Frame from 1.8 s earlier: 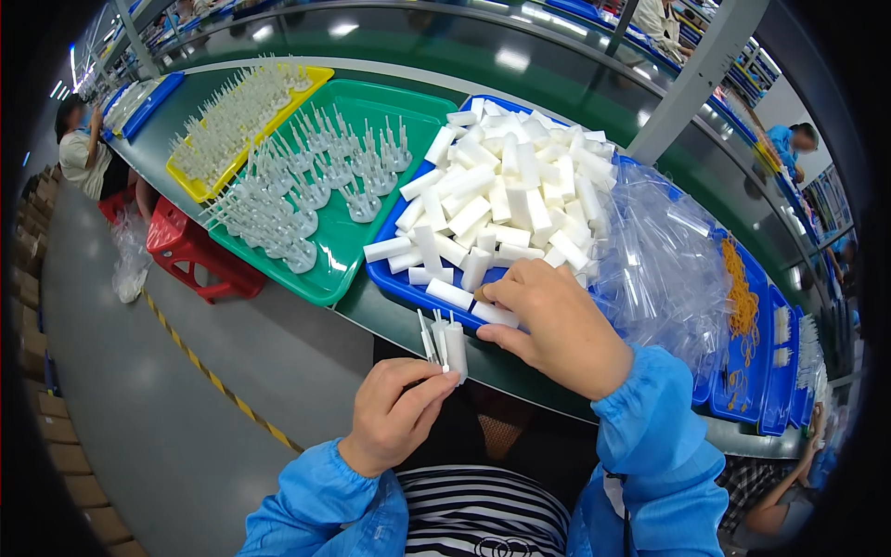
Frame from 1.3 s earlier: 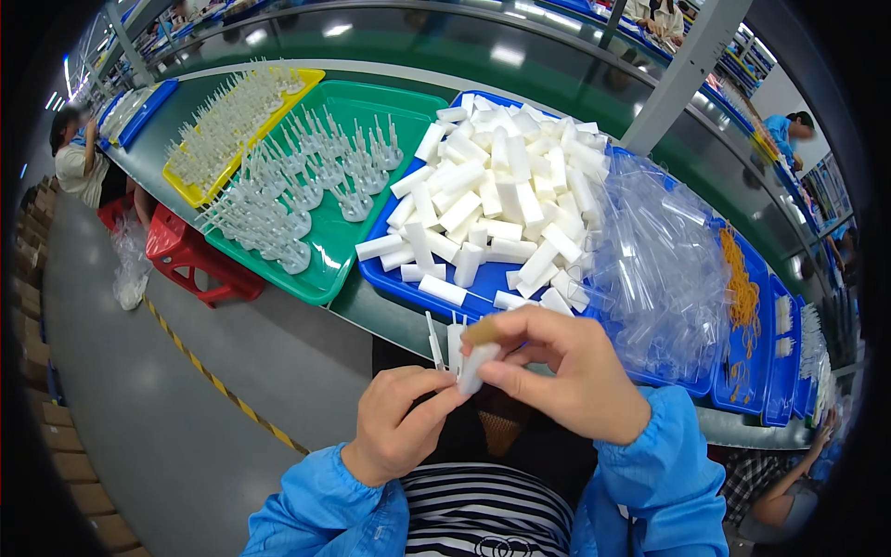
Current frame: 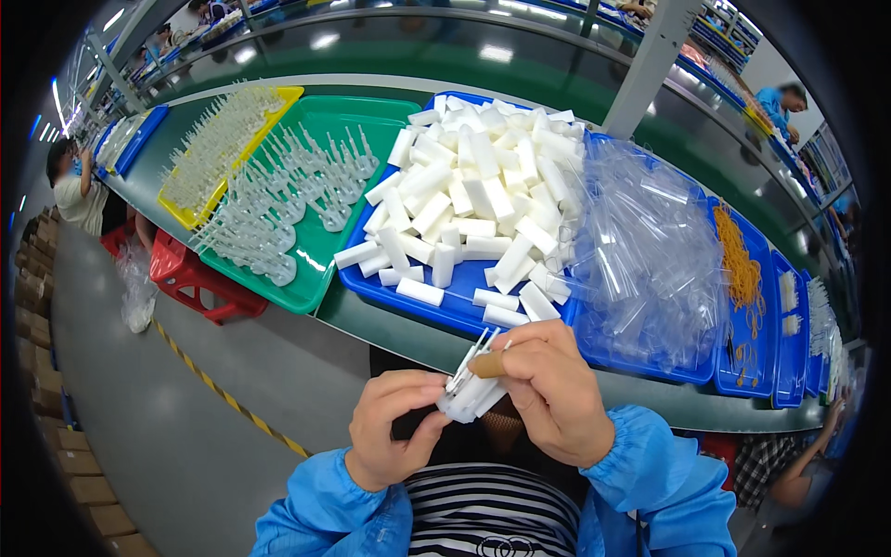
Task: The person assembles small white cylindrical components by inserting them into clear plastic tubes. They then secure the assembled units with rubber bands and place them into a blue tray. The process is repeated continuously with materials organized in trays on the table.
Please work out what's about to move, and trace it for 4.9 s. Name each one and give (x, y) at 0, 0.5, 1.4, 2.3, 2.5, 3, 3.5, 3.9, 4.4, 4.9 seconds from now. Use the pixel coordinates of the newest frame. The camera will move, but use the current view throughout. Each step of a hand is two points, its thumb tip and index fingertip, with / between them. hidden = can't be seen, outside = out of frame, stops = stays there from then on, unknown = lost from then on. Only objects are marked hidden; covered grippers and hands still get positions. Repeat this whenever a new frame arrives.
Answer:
white pronged plastic holder: (468, 386) (422, 357) (463, 387) (435, 370) (409, 352) (420, 367) (459, 398) (509, 404) (591, 428) (621, 426)
white foam wedge: hidden hidden (480, 352) (450, 370) (425, 353) (436, 368) hidden hidden hidden hidden
white foam wedge: hidden hidden hidden hidden hidden (437, 290) (450, 393) (495, 403) hidden hidden
left hand: (449, 407)/(434, 391) (432, 393)/(434, 382) (444, 437)/(469, 415) (423, 401)/(427, 395) (402, 387)/(413, 381) (416, 415)/(439, 397) (439, 437)/(464, 427) (478, 438)/(484, 432) (571, 459)/(582, 423) (609, 457)/(627, 419)
right hand: (497, 378)/(486, 366) (453, 286)/(442, 271) (495, 339)/(487, 313) (470, 357)/(456, 326) (436, 275)/(425, 253) (444, 293)/(434, 254) (468, 409)/(461, 360) (512, 441)/(530, 391) (589, 457)/(614, 425) (682, 397)/(694, 376)

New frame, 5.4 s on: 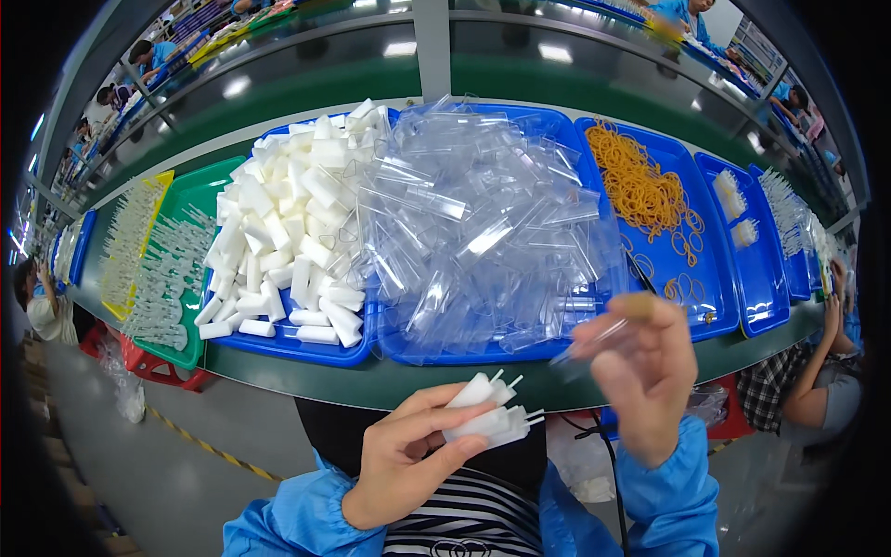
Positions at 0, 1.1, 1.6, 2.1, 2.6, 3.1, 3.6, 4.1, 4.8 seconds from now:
white pronged plastic holder: (487, 414) (435, 409) (441, 407) (456, 418) (470, 425) (476, 432) (470, 439) (459, 424) (491, 417)
clear plastic tube: (592, 348) (498, 411) (501, 402) (498, 420) (486, 436) (489, 454) (483, 461) (472, 441) (502, 429)
left hand: (478, 443)/(487, 404) (444, 427)/(440, 404) (454, 430)/(448, 401) (440, 456)/(415, 430) (456, 471)/(434, 418) (453, 470)/(433, 432) (464, 477)/(452, 446) (460, 464)/(457, 430) (481, 454)/(486, 415)
right hand: (596, 364)/(615, 298) (491, 431)/(510, 393) (501, 411)/(522, 380) (511, 424)/(535, 373) (504, 459)/(512, 402) (489, 476)/(487, 441) (481, 477)/(489, 440) (554, 370)/(566, 345) (575, 351)/(595, 297)

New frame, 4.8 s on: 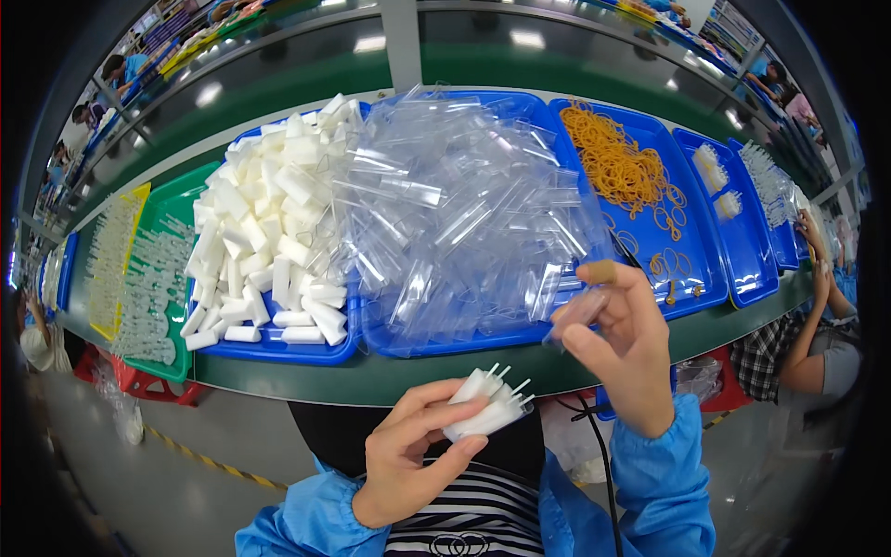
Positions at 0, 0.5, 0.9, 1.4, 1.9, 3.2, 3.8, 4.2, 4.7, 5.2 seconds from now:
white pronged plastic holder: (484, 405) (455, 400) (457, 412) (462, 406) (472, 417) (456, 408) (451, 405) (446, 410) (454, 406) (447, 398)
clear plastic tube: (576, 317) (512, 387) (501, 399) (506, 393) (486, 428) hidden hidden hidden hidden hidden
clear plastic tube: hidden hidden hidden hidden hidden (496, 383) (502, 392) (491, 407) (497, 395) (484, 398)
left hand: (477, 443)/(479, 403) (457, 437)/(449, 398) (460, 440)/(458, 407) (449, 447)/(441, 407) (464, 465)/(433, 413) (455, 436)/(451, 403) (448, 430)/(447, 396) (446, 424)/(448, 400) (456, 428)/(455, 397) (456, 425)/(452, 386)
right hand: (563, 332)/(580, 277) (499, 407)/(519, 347) (488, 413)/(506, 363) (513, 395)/(526, 349) (495, 451)/(507, 400) (492, 394)/(498, 340) (512, 398)/(510, 357) (499, 420)/(495, 382) (505, 408)/(490, 360) (491, 404)/(494, 366)

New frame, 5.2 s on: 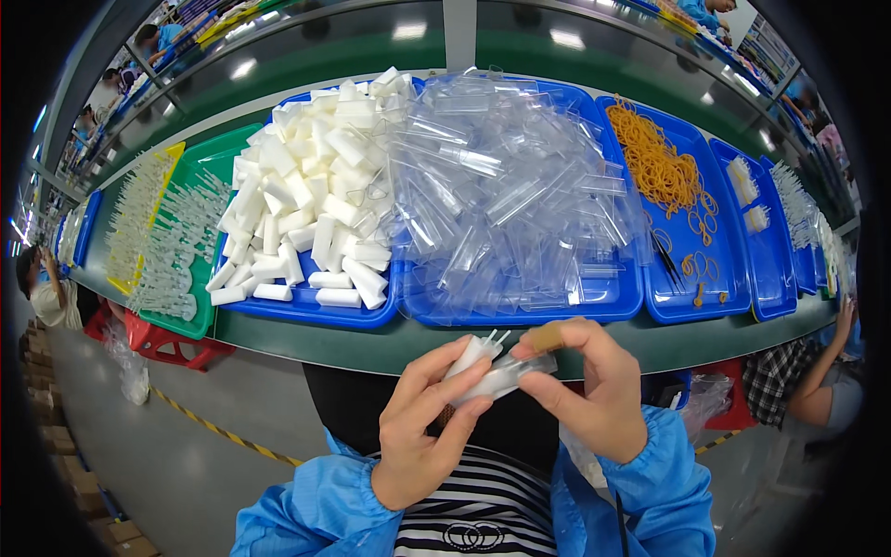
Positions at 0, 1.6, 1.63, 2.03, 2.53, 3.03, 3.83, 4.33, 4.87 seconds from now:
white pronged plastic holder: (479, 373) (500, 391) (500, 391) (492, 382) (477, 379) (471, 380) (487, 389) (502, 394) (504, 384)
clear plastic tube: hidden hidden hidden (564, 324) (527, 375) (514, 383) (523, 390) (515, 407) (520, 405)
left hand: (485, 402)/(486, 361) (489, 420)/(483, 377) (489, 419)/(482, 378) (486, 413)/(483, 378) (474, 406)/(472, 379) (475, 393)/(472, 371) (469, 428)/(454, 387) (478, 434)/(460, 391) (483, 417)/(479, 367)
right hand: (524, 381)/(531, 343) (563, 276)/(584, 249) (561, 275)/(583, 248) (576, 321)/(598, 250) (508, 391)/(529, 355) (504, 392)/(519, 362) (524, 398)/(538, 358) (512, 430)/(526, 377) (531, 417)/(540, 369)

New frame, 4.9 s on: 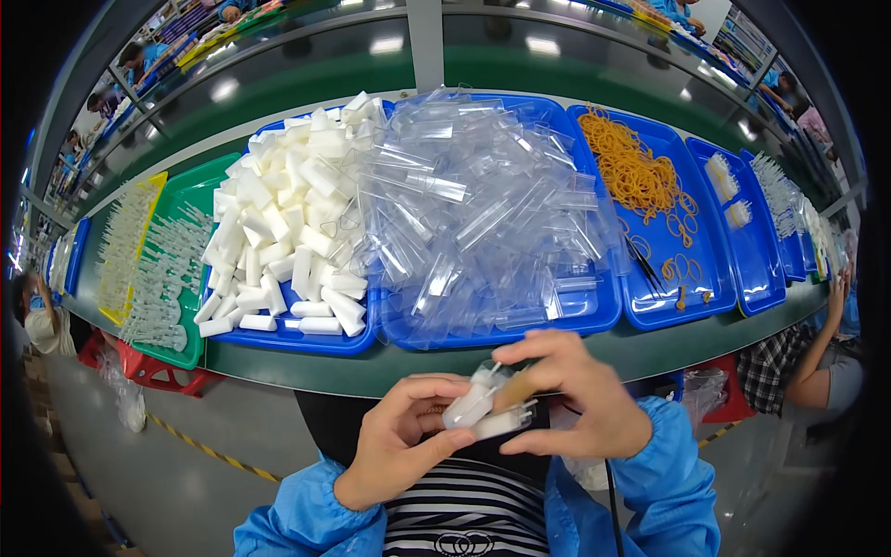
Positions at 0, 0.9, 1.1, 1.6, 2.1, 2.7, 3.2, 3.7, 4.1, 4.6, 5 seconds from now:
white pronged plastic holder: (484, 404) (484, 399) (477, 390) (473, 392) (473, 394) (460, 395) (471, 392) (483, 406) (468, 413) (480, 439) (491, 454)
clear plastic tube: hidden (532, 332) (519, 336) (527, 360) (516, 385) (502, 397) (498, 396) (497, 418) hidden hidden hidden
left hand: (467, 436)/(460, 387) (470, 430)/(463, 397) (467, 418)/(458, 388) (458, 423)/(451, 394) (471, 424)/(460, 394) (464, 409)/(453, 388) (462, 423)/(463, 391) (461, 459)/(442, 396) (449, 417)/(476, 388) (466, 440)/(486, 416) (492, 444)/(515, 414)
right hand: (513, 434)/(518, 388) (536, 343)/(554, 293) (518, 343)/(538, 308) (525, 366)/(547, 327) (509, 391)/(535, 356) (493, 402)/(517, 374) (503, 393)/(519, 360) (502, 418)/(514, 382) (478, 456)/(483, 385) (475, 469)/(472, 404) (500, 480)/(492, 415)

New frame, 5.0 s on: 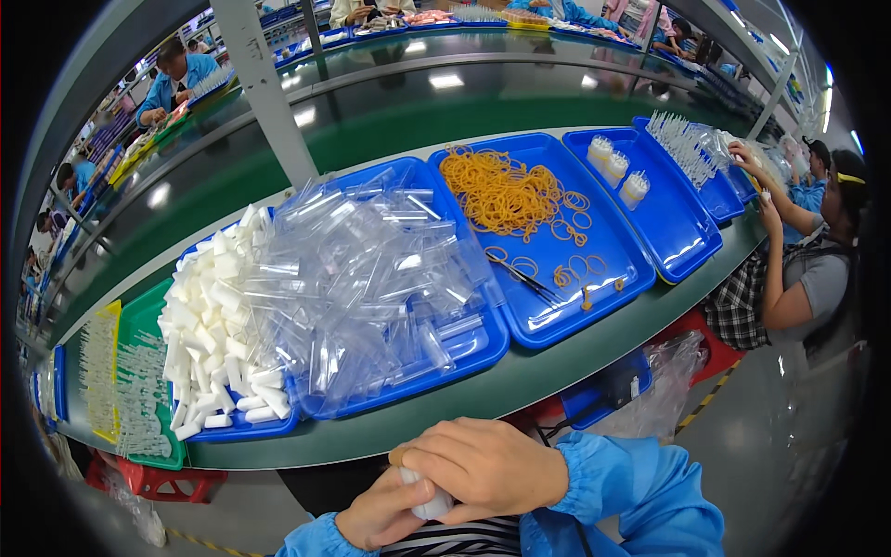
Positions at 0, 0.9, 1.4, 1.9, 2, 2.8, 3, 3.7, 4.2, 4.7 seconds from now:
white pronged plastic holder: (426, 492) (393, 463) (335, 466) (418, 491) (401, 477) (374, 481) (402, 479) (404, 457) (413, 456) (414, 455)
orange rubber band: hidden (571, 198) (395, 459) (424, 465) (428, 465) (422, 493) (418, 485) (403, 452) (411, 449) (411, 450)
left hand: (425, 483)/(451, 452) (446, 474)/(427, 463) (396, 452)/(368, 447) (464, 502)/(452, 468) (446, 493)/(428, 475) (431, 480)/(374, 411) (438, 475)/(372, 392) (433, 504)/(371, 409) (434, 499)/(389, 420) (428, 499)/(380, 424)
right hand: (441, 512)/(404, 460) (572, 209)/(576, 210) (445, 482)/(442, 474) (410, 521)/(377, 470) (428, 488)/(417, 447) (433, 524)/(390, 405) (412, 516)/(379, 460) (433, 490)/(404, 409) (441, 485)/(409, 415) (444, 499)/(409, 413)

